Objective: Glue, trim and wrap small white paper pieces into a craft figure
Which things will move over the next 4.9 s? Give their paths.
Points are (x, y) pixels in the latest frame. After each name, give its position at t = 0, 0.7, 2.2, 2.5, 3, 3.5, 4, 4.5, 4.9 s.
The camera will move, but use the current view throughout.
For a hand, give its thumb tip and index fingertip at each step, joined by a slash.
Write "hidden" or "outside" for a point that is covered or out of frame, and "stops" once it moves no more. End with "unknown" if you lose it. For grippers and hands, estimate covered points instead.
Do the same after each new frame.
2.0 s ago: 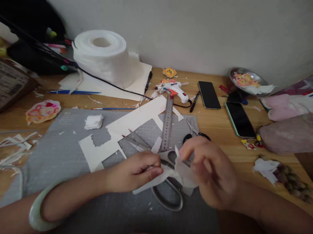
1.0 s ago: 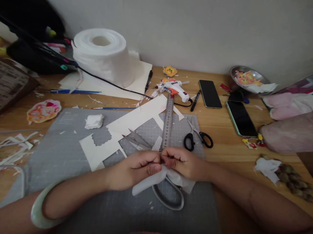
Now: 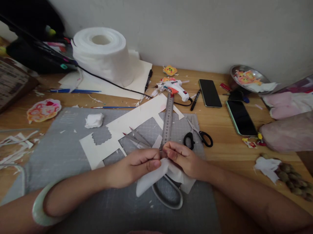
left hand: (162, 162)/(151, 170) (163, 165)/(156, 174) (163, 172)/(153, 171) (161, 171)/(152, 174) (160, 170)/(150, 173) (161, 166)/(149, 171) (158, 170)/(143, 170) (158, 169)/(144, 170) (160, 168)/(145, 171)
right hand: (166, 151)/(172, 160) (164, 163)/(169, 165) (160, 166)/(168, 165) (162, 168)/(171, 168) (160, 168)/(165, 165) (169, 149)/(171, 157) (161, 163)/(168, 166) (159, 166)/(165, 168) (164, 155)/(167, 162)

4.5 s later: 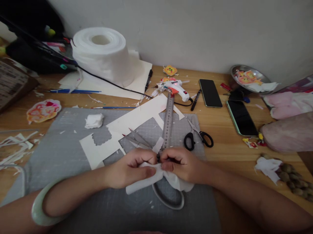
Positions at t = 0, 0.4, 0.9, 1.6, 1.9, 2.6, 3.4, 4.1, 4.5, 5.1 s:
large white tissue sheet: (161, 174) (162, 172) (162, 170) (163, 169) (162, 168) (162, 171) (136, 129) (129, 125) stops
small white square paper pad: hidden hidden hidden hidden hidden hidden (135, 174) (141, 176) (143, 176) (153, 152)
left hand: (158, 170)/(144, 171) (160, 169)/(146, 172) (160, 166)/(149, 171) (159, 167)/(148, 172) (160, 166)/(150, 170) (157, 170)/(147, 173) (133, 127)/(129, 126) (140, 189)/(145, 178) (132, 181)/(144, 170) (162, 158)/(159, 151)
right hand: (159, 166)/(166, 169) (164, 156)/(168, 162) (167, 151)/(171, 159) (167, 150)/(169, 160) (167, 147)/(168, 155) (171, 148)/(169, 158) (178, 142)/(178, 151) (163, 159)/(166, 162) (162, 155)/(158, 157) (171, 153)/(171, 154)

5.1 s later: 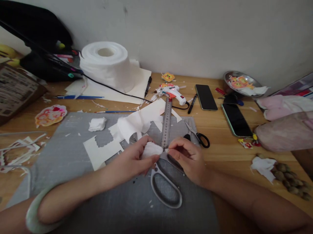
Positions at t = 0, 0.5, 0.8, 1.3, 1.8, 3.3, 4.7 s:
large white tissue sheet: (131, 127) (131, 127) (131, 127) (131, 127) (131, 127) (123, 123) (154, 130)
small white square paper pad: (152, 151) (154, 153) (154, 153) (154, 154) (152, 153) (160, 156) (166, 163)
left hand: (161, 156)/(158, 150) (160, 150)/(158, 151) (161, 157)/(158, 150) (157, 159)/(156, 152) (156, 157)/(154, 150) (143, 138)/(144, 127) (148, 151)/(147, 165)
right hand: (169, 151)/(169, 152) (162, 155)/(164, 157) (162, 156)/(164, 152) (163, 156)/(166, 157) (162, 158)/(157, 160) (165, 154)/(166, 152) (169, 151)/(162, 139)

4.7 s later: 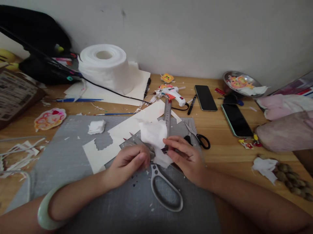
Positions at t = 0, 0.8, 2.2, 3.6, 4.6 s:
large white tissue sheet: (154, 133) (155, 135) (157, 139) (152, 147) (145, 148)
left hand: (147, 154)/(147, 168) (154, 162)/(153, 140) (152, 159)/(145, 160) (146, 175)/(160, 168) (157, 158)/(152, 171)
right hand: (169, 154)/(162, 143) (164, 165)/(150, 159) (172, 149)/(168, 152) (169, 158)/(164, 157) (159, 159)/(162, 159)

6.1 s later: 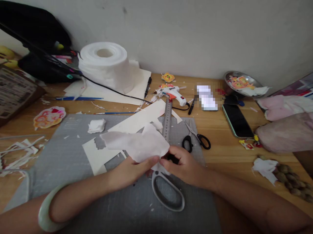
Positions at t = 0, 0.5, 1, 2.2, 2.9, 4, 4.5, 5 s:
large white tissue sheet: (144, 145) (144, 144) (144, 149) (150, 150) (149, 147) (152, 150) (155, 148) (153, 151)
left hand: (158, 157)/(152, 169) (155, 156)/(151, 171) (161, 165)/(163, 161) (159, 170)/(150, 183) unknown
right hand: (161, 161)/(158, 161) (162, 160)/(160, 162) (161, 161)/(164, 166) (168, 153)/(182, 167) (159, 162)/(153, 154) (172, 168)/(170, 174) (163, 162)/(162, 166) (166, 151)/(166, 165)

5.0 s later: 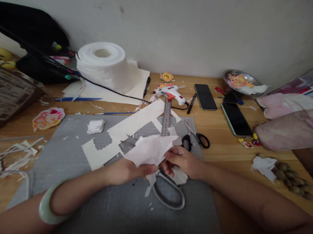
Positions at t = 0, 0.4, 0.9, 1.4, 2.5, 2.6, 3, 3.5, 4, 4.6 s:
left hand: (159, 169)/(166, 170) (161, 163)/(161, 167) (161, 164)/(164, 172) (161, 162)/(161, 173) (161, 161)/(160, 174) (161, 162)/(159, 175) (156, 157)/(161, 167) (160, 160)/(160, 166) (159, 161)/(167, 170) (162, 171)/(166, 169)
right hand: (165, 151)/(165, 165) (159, 159)/(160, 163) (163, 160)/(166, 170) (161, 161)/(160, 167) (160, 165)/(161, 169) (162, 165)/(162, 170) (169, 161)/(163, 168) (160, 161)/(160, 168) (169, 159)/(167, 169) (162, 162)/(165, 174)

